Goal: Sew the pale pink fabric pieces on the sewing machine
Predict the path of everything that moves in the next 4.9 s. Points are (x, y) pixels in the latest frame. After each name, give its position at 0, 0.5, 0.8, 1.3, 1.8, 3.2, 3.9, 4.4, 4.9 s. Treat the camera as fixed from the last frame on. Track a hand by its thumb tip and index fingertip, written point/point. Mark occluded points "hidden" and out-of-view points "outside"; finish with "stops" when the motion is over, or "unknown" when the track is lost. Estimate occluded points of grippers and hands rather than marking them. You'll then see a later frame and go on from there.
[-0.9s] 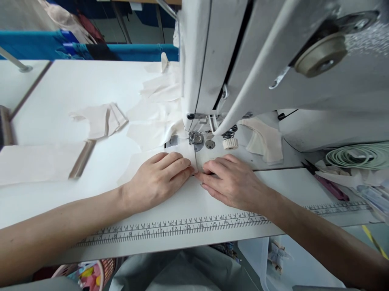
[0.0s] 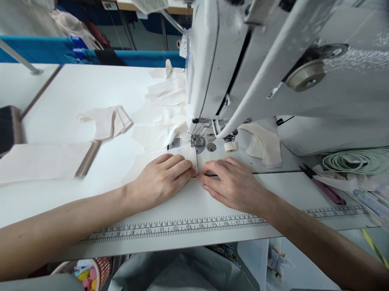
layered pale pink fabric panel: (184, 154) (185, 154) (185, 154) (184, 154) (184, 153) (183, 153) (176, 143) (169, 134) (170, 133)
left hand: (189, 174)/(192, 173) (190, 174)/(192, 172) (190, 174)/(192, 172) (190, 174)/(194, 171) (189, 174)/(192, 172) (189, 175)/(193, 172) (189, 164)/(192, 161) (189, 157)/(193, 154) (188, 157)/(191, 156)
right hand: (206, 183)/(199, 176) (206, 184)/(199, 178) (205, 183)/(199, 178) (206, 183)/(196, 176) (203, 185)/(194, 177) (203, 185)/(195, 177) (201, 173)/(193, 165) (201, 166)/(193, 157) (203, 170)/(196, 163)

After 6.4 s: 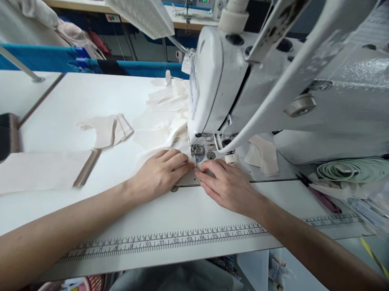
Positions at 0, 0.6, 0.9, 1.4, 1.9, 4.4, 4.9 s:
layered pale pink fabric panel: (171, 144) (171, 146) (171, 146) (172, 150) (170, 145) (162, 145) (162, 145)
small curved pale pink fabric piece: (104, 130) (104, 130) (104, 130) (104, 130) (104, 130) (100, 143) (92, 140)
left hand: (185, 169)/(192, 166) (187, 170)/(190, 166) (186, 171)/(191, 166) (186, 180)/(191, 169) (183, 174)/(191, 164) (110, 141)/(106, 139) (95, 141)/(98, 148)
right hand: (202, 180)/(196, 173) (210, 175)/(200, 167) (204, 177)/(196, 170) (204, 177)/(195, 170) (203, 172)/(194, 163) unknown

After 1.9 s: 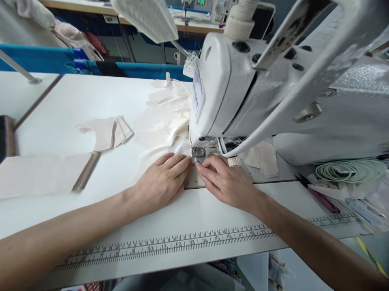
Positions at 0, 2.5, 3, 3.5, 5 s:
layered pale pink fabric panel: (172, 148) (164, 148) stops
small curved pale pink fabric piece: (103, 132) (101, 146) (93, 143) (79, 142) (190, 188)
left hand: (184, 177)/(192, 167) (110, 144)/(105, 142) (95, 144)/(97, 151) (76, 128)/(76, 133) (179, 211)/(181, 206)

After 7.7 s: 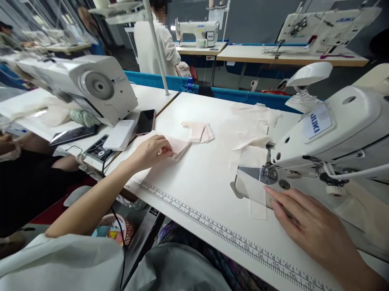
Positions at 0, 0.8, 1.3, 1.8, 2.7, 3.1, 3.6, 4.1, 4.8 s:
long pale pink fabric piece: (165, 145) (182, 180) (184, 190) (209, 197) (237, 208) (237, 196) (235, 194) (236, 194) (232, 196)
left hand: (172, 150)/(170, 152) (194, 212)/(199, 189) (191, 240)/(199, 210) (206, 232)/(217, 232) (267, 197)/(258, 200) (260, 181)/(257, 185) (257, 179)/(256, 181) stops

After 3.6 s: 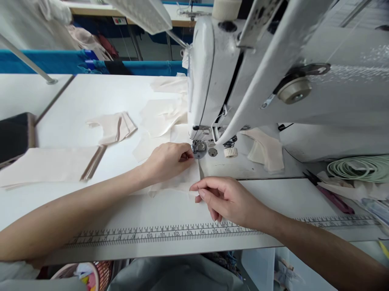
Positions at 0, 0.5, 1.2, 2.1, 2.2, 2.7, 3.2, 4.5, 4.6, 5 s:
long pale pink fabric piece: (174, 184) (176, 182) (176, 184) (179, 171) (178, 170) (180, 170) (175, 170) (176, 165) stops
small curved pale pink fabric piece: (269, 148) (269, 148) (269, 148) (269, 148) (269, 148) (269, 148) (269, 148) outside hidden (268, 259)
left hand: (188, 159)/(189, 161) (189, 159)/(189, 161) (191, 159)/(188, 160) (180, 190)/(184, 190) (181, 191)/(182, 192) (185, 193)/(186, 193) (192, 208)/(204, 204) (280, 161)/(277, 162) (294, 162)/(291, 165) (273, 242)/(235, 224)
right hand: (197, 192)/(190, 195) (200, 190)/(193, 197) (202, 176)/(196, 168) (209, 175)/(195, 166) (209, 175)/(195, 166) (208, 175)/(195, 165) (262, 162)/(252, 159) outside outside (300, 251)/(302, 267)

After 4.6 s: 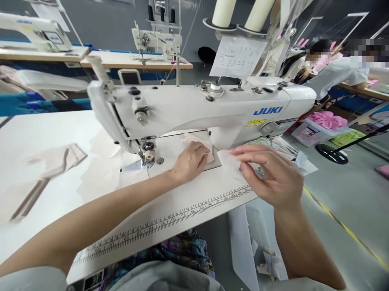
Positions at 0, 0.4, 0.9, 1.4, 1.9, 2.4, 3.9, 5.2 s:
long pale pink fabric piece: (131, 179) (131, 179) (131, 179) (131, 179) (123, 198) (124, 198) (117, 183) (115, 170)
small curved pale pink fabric piece: (230, 164) (161, 203) (119, 196) (135, 181) (139, 181) (140, 182) (136, 173) (137, 173)
left hand: (206, 154)/(210, 157) (159, 194)/(157, 201) (128, 186)/(122, 192) (137, 169)/(137, 174) (137, 169)/(138, 172) (138, 170)/(139, 172) (141, 193)/(143, 182) (137, 183)/(143, 173)
right hand: (242, 164)/(235, 161) (187, 200)/(174, 202) (131, 214)/(120, 222) (137, 198)/(133, 204) (140, 197)/(135, 203) (143, 196)/(138, 203) (148, 185)/(146, 179) (147, 175)/(145, 170)

